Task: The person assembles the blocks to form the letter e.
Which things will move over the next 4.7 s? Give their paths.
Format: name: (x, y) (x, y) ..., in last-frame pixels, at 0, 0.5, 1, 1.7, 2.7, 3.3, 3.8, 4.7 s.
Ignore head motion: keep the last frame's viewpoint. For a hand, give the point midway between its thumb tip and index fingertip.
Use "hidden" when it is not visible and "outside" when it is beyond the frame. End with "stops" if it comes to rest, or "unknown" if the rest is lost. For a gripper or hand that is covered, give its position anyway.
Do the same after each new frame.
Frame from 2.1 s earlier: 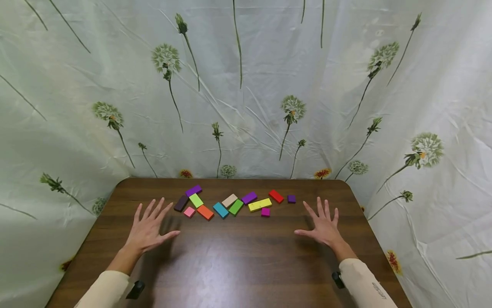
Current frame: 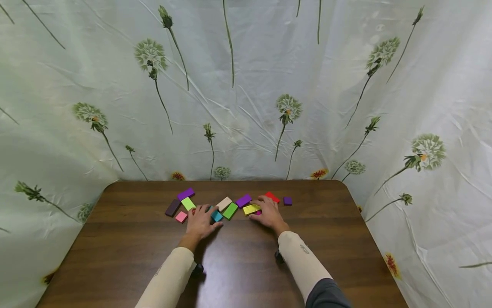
long yellow block: (253, 208) (253, 207) (253, 208) (248, 210) (243, 235) (243, 245) stops
right hand: (248, 210) (248, 211) (250, 211) (245, 213) (238, 238) (238, 247) (238, 252) (238, 253)

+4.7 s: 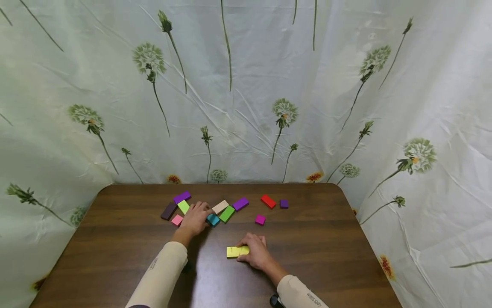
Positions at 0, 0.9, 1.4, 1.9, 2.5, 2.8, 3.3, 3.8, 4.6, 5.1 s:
teal block: (212, 219) (211, 218) (207, 233) (210, 246) (216, 252) stops
left hand: (209, 221) (209, 219) (205, 235) (209, 248) (215, 255) stops

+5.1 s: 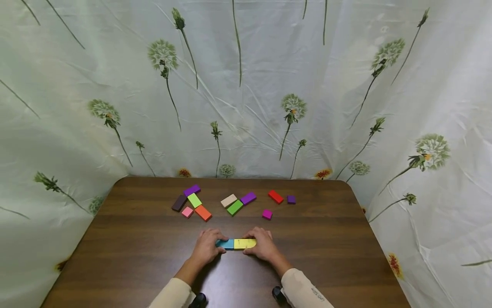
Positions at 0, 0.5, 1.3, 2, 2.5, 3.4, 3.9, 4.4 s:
red block: (275, 196) (275, 196) (275, 196) (274, 197) (276, 197) (274, 204) (267, 219) (263, 226)
right hand: (240, 248) (250, 235) (274, 200) (274, 198) (275, 199) (270, 206) (263, 222) (260, 228)

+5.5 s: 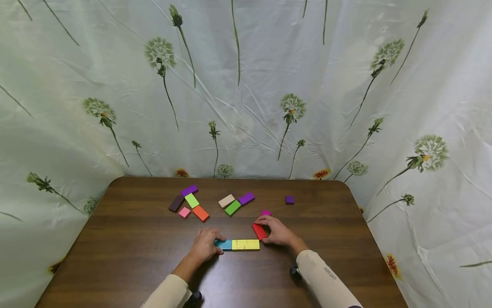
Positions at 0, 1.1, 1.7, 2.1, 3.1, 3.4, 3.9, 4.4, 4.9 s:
purple rectangular block: (246, 198) (246, 198) (246, 198) (246, 198) (245, 200) (245, 200) (246, 201) (247, 207) (244, 215)
right hand: (257, 234) (256, 234) (256, 232) (250, 212) (244, 202) (245, 202) (246, 203) (246, 210) (244, 217)

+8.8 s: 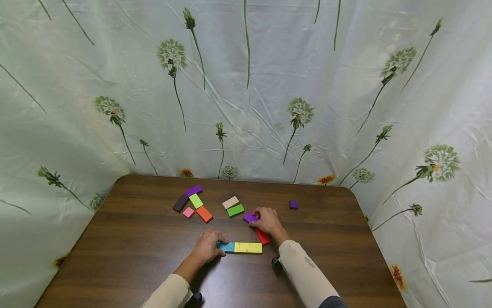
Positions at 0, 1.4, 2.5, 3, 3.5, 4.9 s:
right hand: (248, 222) (232, 215) (232, 217) (232, 216) (232, 216) (241, 252)

